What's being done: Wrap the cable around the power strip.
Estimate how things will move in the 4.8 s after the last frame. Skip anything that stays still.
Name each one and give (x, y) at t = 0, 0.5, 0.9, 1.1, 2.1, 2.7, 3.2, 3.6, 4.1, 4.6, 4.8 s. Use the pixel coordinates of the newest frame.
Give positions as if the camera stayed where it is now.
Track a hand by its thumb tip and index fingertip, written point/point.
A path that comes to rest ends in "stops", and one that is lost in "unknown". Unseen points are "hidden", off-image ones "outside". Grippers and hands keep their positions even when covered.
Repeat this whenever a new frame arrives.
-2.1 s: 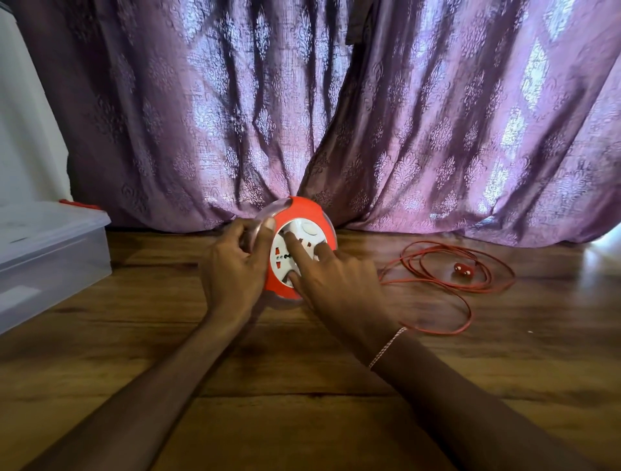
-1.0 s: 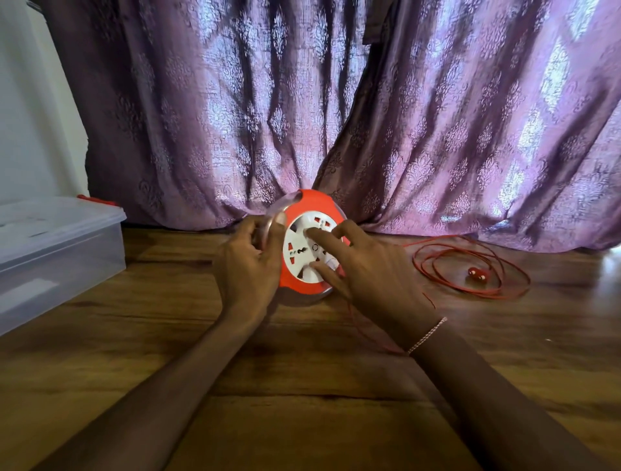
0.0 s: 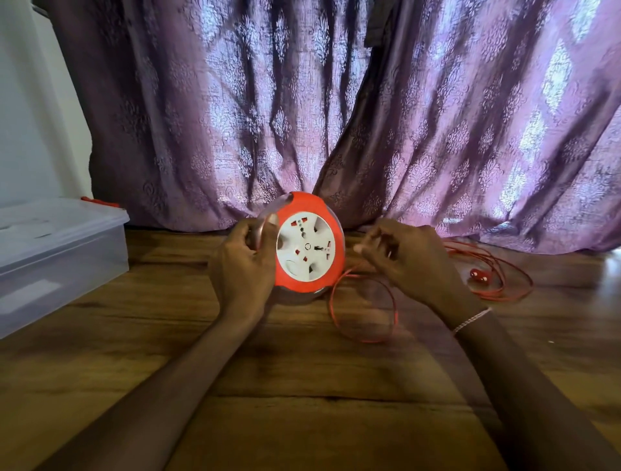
round red and white power strip reel: (304, 244) (286, 239) (268, 230) (254, 221) (312, 244) (310, 243) (321, 246) (309, 241) (314, 247) (319, 244) (322, 243)
red cable with plug: (388, 282) (423, 264) (396, 244) (441, 252) (476, 288) (476, 288) (488, 299) (473, 299) (476, 300) (461, 283) (459, 280)
left hand: (272, 215)/(264, 239) (249, 211)/(248, 237) (224, 204)/(230, 231) (210, 195)/(215, 224) (271, 209)/(271, 238) (274, 211)/(273, 237) (296, 220)/(287, 230) (280, 212)/(273, 226) (287, 217)/(280, 229) (293, 217)/(283, 221) (302, 219)/(288, 220)
right hand: (355, 249)/(367, 247) (350, 319)/(341, 318) (387, 248)/(389, 246) (383, 272)/(394, 253) (328, 254)/(331, 237) (322, 267)/(302, 235) (305, 252)/(339, 234) (313, 257)/(317, 223) (319, 271)/(303, 237) (304, 249)/(338, 234) (323, 229)/(342, 245)

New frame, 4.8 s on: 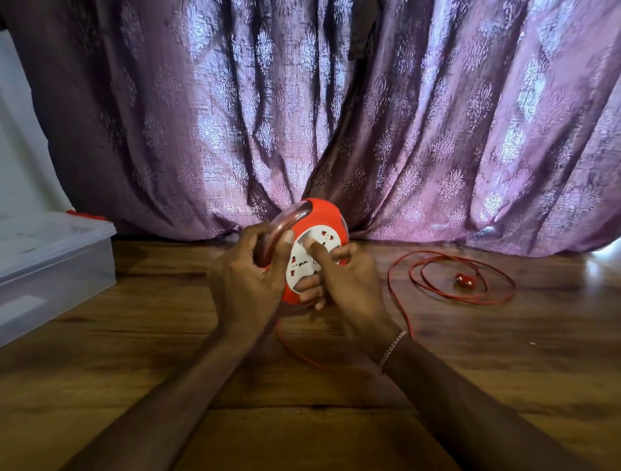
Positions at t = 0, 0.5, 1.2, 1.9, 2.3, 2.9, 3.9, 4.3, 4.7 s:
round red and white power strip reel: (308, 253) (290, 245) (299, 251) (297, 251) (301, 260) (300, 250) (306, 259) (295, 251) (304, 258)
left hand: (286, 229)/(274, 231) (256, 218)/(251, 228) (276, 226)/(265, 232) (260, 223)/(255, 255) (272, 229)/(265, 249) (263, 226)/(261, 241) (289, 238)/(276, 238) (264, 227)/(260, 238) (284, 238)/(273, 240)
right hand: (309, 239)/(328, 254) (300, 268)/(295, 235) (290, 279)/(294, 230) (306, 264)/(320, 239) (294, 286)/(296, 242) (311, 245)/(328, 243) (308, 243)/(327, 260) (295, 282)/(291, 239) (291, 278)/(315, 244)

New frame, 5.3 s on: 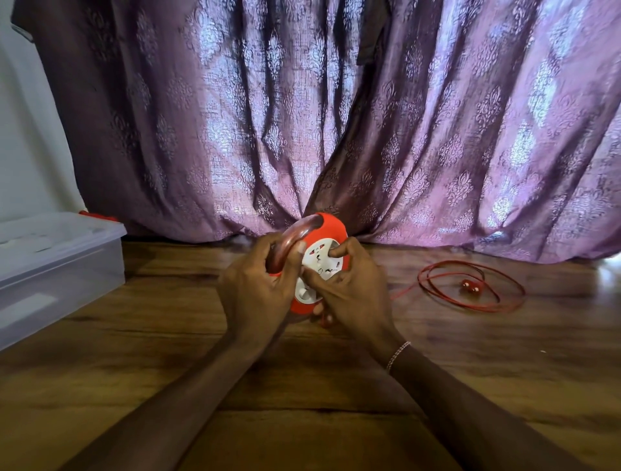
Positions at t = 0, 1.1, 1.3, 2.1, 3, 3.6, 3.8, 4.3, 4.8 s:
round red and white power strip reel: (311, 263) (290, 249) (288, 249) (289, 249) (305, 263) (300, 257) (298, 259) (308, 269) (291, 259)
red cable with plug: (454, 289) (479, 313) (478, 313) (480, 313) (480, 313) (471, 306) stops
left hand: (300, 243)/(284, 240) (244, 219)/(256, 244) (242, 221)/(256, 245) (242, 221)/(256, 247) (279, 231)/(271, 246) (270, 229)/(264, 245) (267, 229)/(264, 246) (285, 234)/(275, 240) (246, 226)/(263, 248)
right hand: (303, 266)/(333, 256) (357, 273)/(344, 261) (348, 276)/(343, 274) (356, 260)/(348, 244) (316, 281)/(297, 256) (306, 263)/(326, 248) (320, 271)/(310, 244) (320, 285)/(291, 264) (341, 259)/(339, 240)

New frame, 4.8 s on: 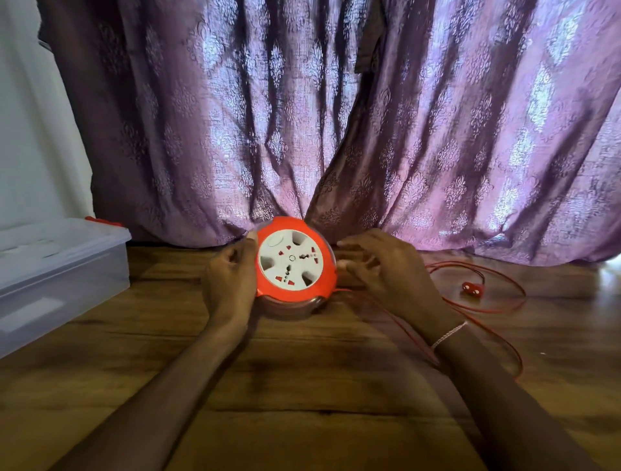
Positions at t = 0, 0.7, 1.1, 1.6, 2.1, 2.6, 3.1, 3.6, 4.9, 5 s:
round red and white power strip reel: (292, 262) (291, 265) (292, 261) (295, 260) (296, 262) (301, 261) (309, 262) (313, 264) (316, 268) (312, 264)
red cable with plug: (471, 311) (467, 310) (468, 310) (470, 310) (471, 312) (469, 311) (467, 309) (449, 300) (459, 288) (460, 287)
left hand: (248, 230)/(264, 252) (253, 243)/(266, 257) (251, 240)/(265, 256) (255, 237)/(270, 256) (253, 230)/(260, 260) (271, 231)/(268, 245) (285, 234)/(276, 238) (301, 243)/(287, 240) (298, 244)/(288, 243) (288, 241)/(279, 246)
right hand: (342, 263)/(340, 244) (351, 288)/(344, 282) (359, 283)/(356, 280) (367, 279)/(362, 274) (358, 292)/(355, 286) (323, 270)/(292, 254) (312, 280)/(301, 250) (306, 256)/(337, 258) (315, 254)/(333, 266) (315, 255)/(338, 258)

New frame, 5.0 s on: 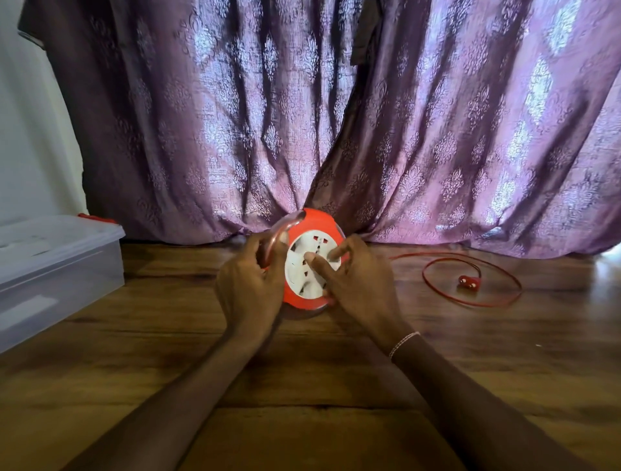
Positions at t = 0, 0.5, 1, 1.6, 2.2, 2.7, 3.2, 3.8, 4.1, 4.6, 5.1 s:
red cable with plug: (456, 281) (456, 282) (456, 284) (462, 286) (465, 288) (466, 291) (465, 294) (455, 297) (454, 299) (457, 299) (439, 308)
left hand: (283, 236)/(274, 242) (277, 235)/(272, 243) (299, 245)/(286, 239) (269, 230)/(266, 242) (270, 222)/(269, 228) (272, 231)/(267, 240) (281, 232)/(275, 243) (288, 235)/(281, 242) (266, 229)/(264, 236) (279, 234)/(272, 236) (280, 236)/(272, 240)
right hand: (310, 249)/(334, 253) (300, 288)/(297, 246) (301, 261)/(327, 259) (312, 283)/(289, 250) (295, 263)/(310, 223) (304, 282)/(301, 243) (313, 288)/(287, 263) (298, 260)/(327, 242) (307, 285)/(298, 245) (310, 291)/(294, 256) (289, 279)/(317, 248)

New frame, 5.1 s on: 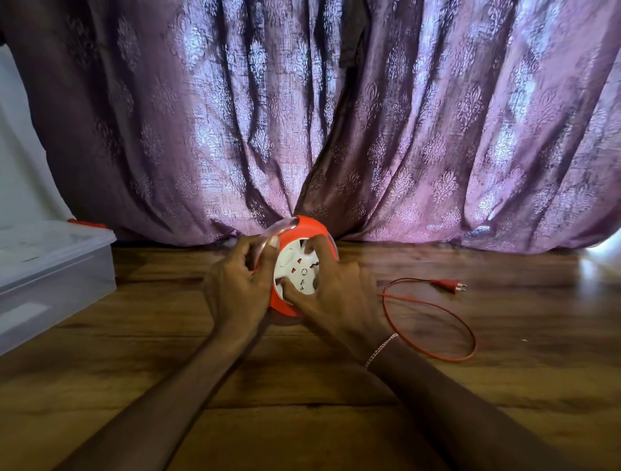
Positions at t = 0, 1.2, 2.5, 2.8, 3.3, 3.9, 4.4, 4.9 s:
round red and white power strip reel: (298, 267) (298, 275) (303, 262) (293, 256) (297, 265) (298, 264) (284, 252) (293, 262)
red cable with plug: (427, 305) (436, 310) (406, 288) (411, 286) (420, 287) (423, 290) (431, 290) (431, 290)
left hand: (271, 238)/(264, 243) (272, 235)/(269, 247) (288, 241)/(273, 239) (259, 230)/(255, 244) (268, 231)/(260, 241) (275, 236)/(265, 239) (247, 222)/(245, 234) (263, 224)/(260, 233)
right hand: (280, 280)/(308, 249) (310, 289)/(277, 273) (289, 261)/(318, 255) (290, 271)/(305, 238) (295, 290)/(284, 250) (285, 270)/(312, 249) (300, 277)/(283, 247) (311, 273)/(274, 261)

